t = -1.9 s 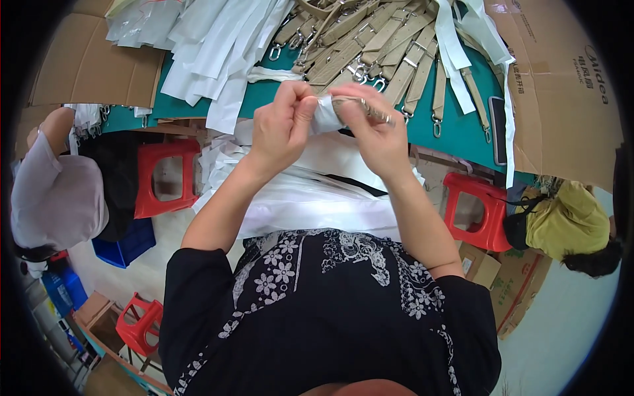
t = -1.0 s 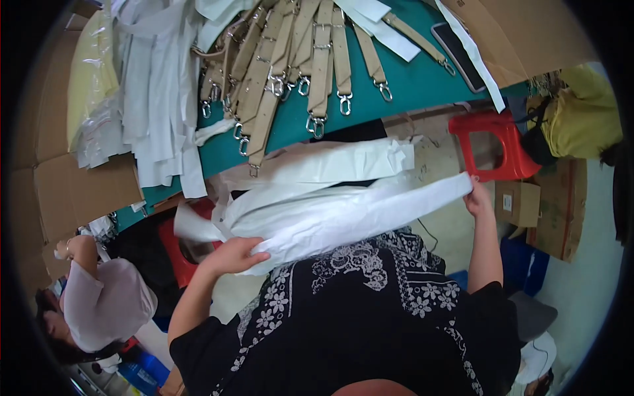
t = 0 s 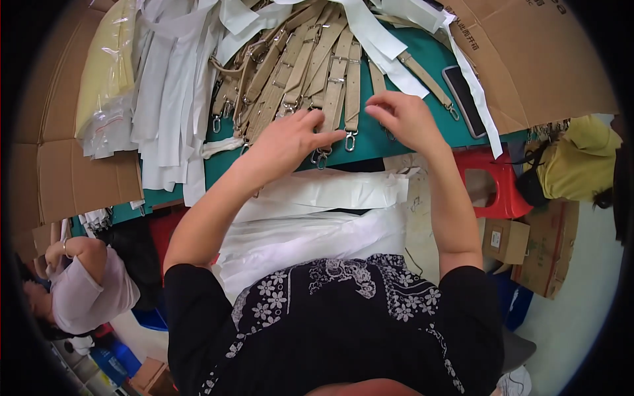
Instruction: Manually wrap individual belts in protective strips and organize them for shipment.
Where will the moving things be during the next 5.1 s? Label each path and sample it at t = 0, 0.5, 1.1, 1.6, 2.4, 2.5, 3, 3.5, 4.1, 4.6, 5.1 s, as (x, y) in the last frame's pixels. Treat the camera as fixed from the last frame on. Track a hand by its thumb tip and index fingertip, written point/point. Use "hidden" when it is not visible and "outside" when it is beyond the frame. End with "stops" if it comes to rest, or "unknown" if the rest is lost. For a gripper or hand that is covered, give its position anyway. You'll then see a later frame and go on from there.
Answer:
tan strap with metal clasps: (353, 87) (349, 94) (381, 96) (386, 101) (383, 99) (383, 100) (381, 97) (369, 90) (345, 94) (336, 93) (330, 103)
white protective sleeve: hidden hidden hidden hidden (326, 188) (328, 188) (358, 205) (302, 198) (294, 186) (294, 195) (298, 194)
left hand: (311, 145)/(329, 139) (325, 150)/(354, 143) (379, 202)/(378, 189) (217, 161)/(219, 150) (381, 199)/(383, 191) (381, 203)/(382, 194) (363, 193)/(363, 190) (310, 186)/(306, 182) (301, 179)/(291, 176) (298, 179)/(293, 172) (294, 171)/(301, 164)
right hand: (376, 111)/(379, 107) (353, 123)/(343, 136) (405, 106)/(395, 119) (402, 116)/(392, 125) (391, 107)/(379, 119) (391, 106)/(378, 121) (393, 114)/(378, 126) (371, 112)/(345, 120) (330, 116)/(308, 121) (315, 127)/(299, 135) (309, 156)/(299, 162)

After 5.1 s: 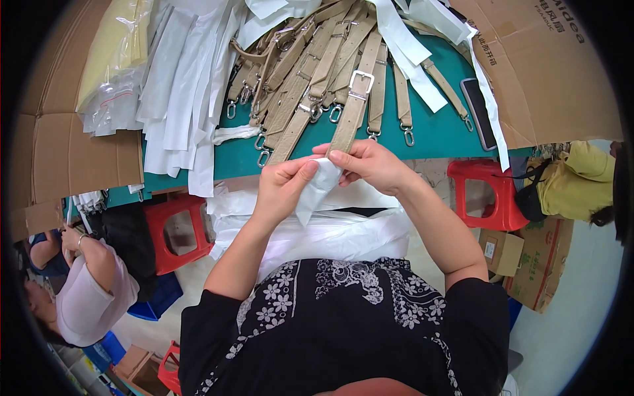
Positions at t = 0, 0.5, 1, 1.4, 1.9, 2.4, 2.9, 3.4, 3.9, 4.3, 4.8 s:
tan strap with metal clasps: (357, 99) (353, 99) (353, 103) (353, 104) (354, 101) (354, 97) (328, 113) (315, 105) (333, 134) (338, 103) (269, 102)
white protective sleeve: (315, 188) (316, 187) (318, 190) (321, 195) (319, 199) (309, 191) (284, 200) (267, 200) (265, 200) (276, 185) (168, 214)
left hand: (314, 164)/(320, 158) (312, 169)/(313, 156) (310, 180)/(306, 169) (314, 178)/(310, 174) (306, 187)/(314, 183) (313, 168)/(311, 160) (289, 184)/(295, 186) (254, 181)/(271, 181) (268, 169)/(287, 186) (270, 165)/(272, 178) (160, 161)/(136, 170)
right hand: (331, 151)/(318, 156) (332, 150)/(311, 145) (338, 143)/(310, 144) (334, 148)/(322, 152) (332, 149)/(325, 158) (325, 157)/(321, 162) (305, 157)/(286, 156) (318, 97)/(311, 99) (323, 100)/(317, 115) (325, 113)/(320, 112) (329, 73)/(299, 70)

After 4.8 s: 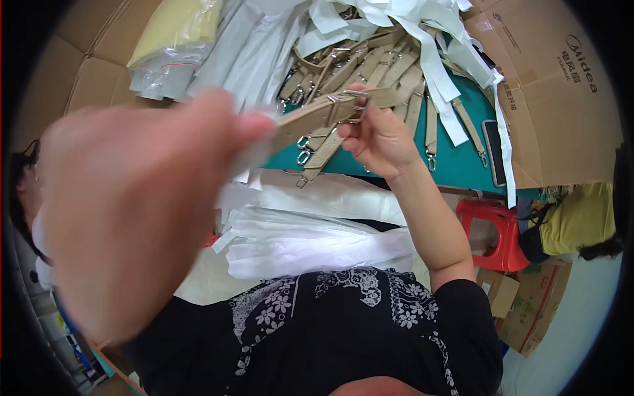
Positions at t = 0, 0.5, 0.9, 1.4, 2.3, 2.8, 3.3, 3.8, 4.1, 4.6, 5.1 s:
tan strap with metal clasps: (342, 103) (412, 141) (417, 145) (434, 119) (431, 135) (378, 129) (347, 147) (348, 143) (337, 166) (359, 168) (364, 171)
white protective sleeve: (248, 163) (328, 189) (345, 177) (358, 166) (366, 168) (307, 179) (290, 184) (266, 192) (273, 196) (282, 193) (276, 192)
left hand: (263, 115)/(225, 119) (342, 161)/(356, 165) (348, 161)/(342, 170) (330, 186)/(334, 175) (351, 162)/(353, 124) (323, 154)/(325, 152) (287, 171)/(286, 174) (256, 180)/(261, 185) (265, 174)/(272, 178) (277, 178)/(281, 180) (274, 174)/(278, 177)
right hand: (383, 94)/(358, 86) (409, 139)/(404, 134) (393, 153)/(391, 149) (428, 138)/(419, 128) (402, 152)/(403, 134) (379, 129)/(377, 128) (298, 187)/(298, 180) (357, 124)/(346, 122) (304, 170)/(302, 161) (366, 147)/(359, 137) (342, 163)/(342, 154)

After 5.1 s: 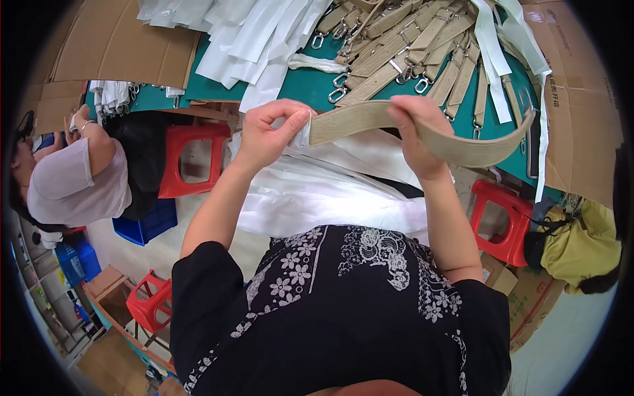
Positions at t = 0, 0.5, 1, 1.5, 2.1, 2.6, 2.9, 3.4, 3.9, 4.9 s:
tan strap with metal clasps: (416, 127) (423, 129) (412, 155) (411, 149) (348, 149) (412, 194) (495, 252) hidden hidden hidden
white protective sleeve: (299, 137) (309, 124) (298, 133) (295, 134) (294, 137) (340, 189) (374, 227) (372, 226) (365, 221) (365, 221)
left hand: (303, 113)/(307, 118) (334, 141)/(317, 144) (332, 151)/(320, 161) (323, 157)/(316, 164) (327, 158)/(321, 165) (299, 165)/(307, 135) (255, 206)/(276, 177) (419, 210)/(422, 199) (326, 81)/(336, 69) (445, 196)/(451, 174)
right hand: (392, 112)/(393, 101) (370, 118)/(365, 111) (351, 139)/(353, 128) (448, 142)/(426, 128) (346, 147)/(347, 141) (405, 199)/(394, 185) (488, 248)/(488, 235) (460, 227)/(459, 222) (465, 195)/(466, 187) (453, 183)/(455, 174)

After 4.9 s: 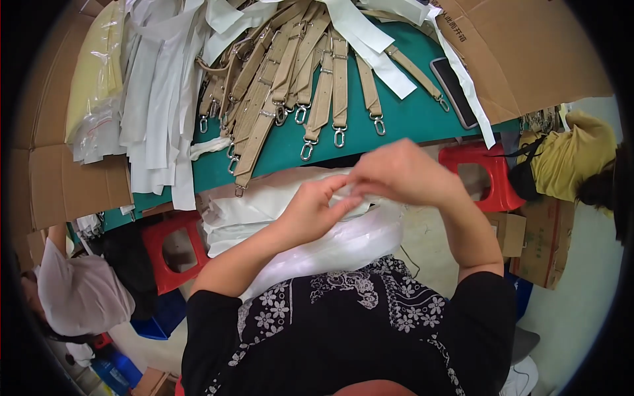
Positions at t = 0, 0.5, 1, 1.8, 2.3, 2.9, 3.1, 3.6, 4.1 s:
tan strap with metal clasps: (340, 89) (341, 85) (345, 90) (331, 90) (326, 88) (314, 101) (313, 105) (306, 111) (315, 111)
white protective sleeve: (342, 190) (315, 177) (297, 183) (293, 188) (296, 206) (287, 198) (274, 199) (277, 185) (274, 190)
left hand: (360, 207)/(361, 182) (308, 161)/(318, 162) (301, 178)/(296, 173) (295, 176)/(292, 173) (298, 179)/(305, 178) (284, 163)/(295, 173) (271, 165)/(278, 176) (267, 168)/(277, 165) (273, 179)/(270, 170)
right hand: (363, 190)/(362, 181) (341, 83)/(354, 87) (350, 88)/(336, 83) (321, 104)/(321, 91) (312, 110)/(314, 92) (295, 154)/(294, 148) (310, 111)/(301, 120) (293, 134)/(285, 142) (303, 157)/(299, 158)

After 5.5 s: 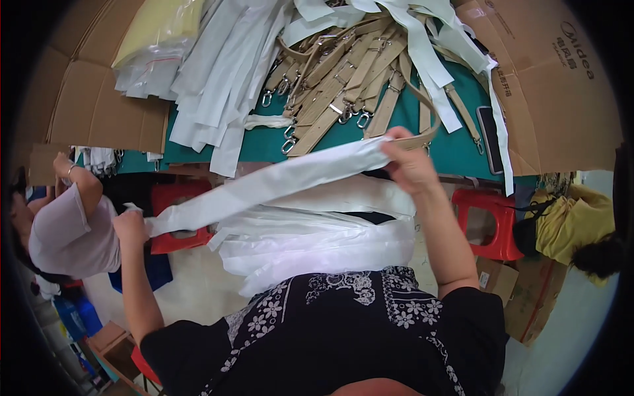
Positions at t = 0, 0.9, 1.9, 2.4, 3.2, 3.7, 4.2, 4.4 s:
tan strap with metal clasps: (426, 124) (362, 61) (282, 133) (297, 134) (321, 135) (274, 170) (318, 181) hidden
white protective sleeve: (267, 184) (251, 182) (209, 196) (227, 182) (245, 180) (256, 182) (284, 187) (348, 223)
left hand: (156, 231)/(143, 215) (257, 162)/(259, 162) (198, 177)/(198, 179) (224, 156)/(226, 163) (238, 155)/(238, 162) (253, 154)/(252, 158) (266, 193)/(270, 176) (251, 239)/(239, 225)
right hand: (385, 144)/(390, 137) (444, 28)/(419, 13) (349, 77)/(335, 51) (311, 132)/(314, 82) (394, 78)/(364, 71) (261, 163)/(253, 133) (341, 165)/(312, 167) (470, 212)/(456, 204)

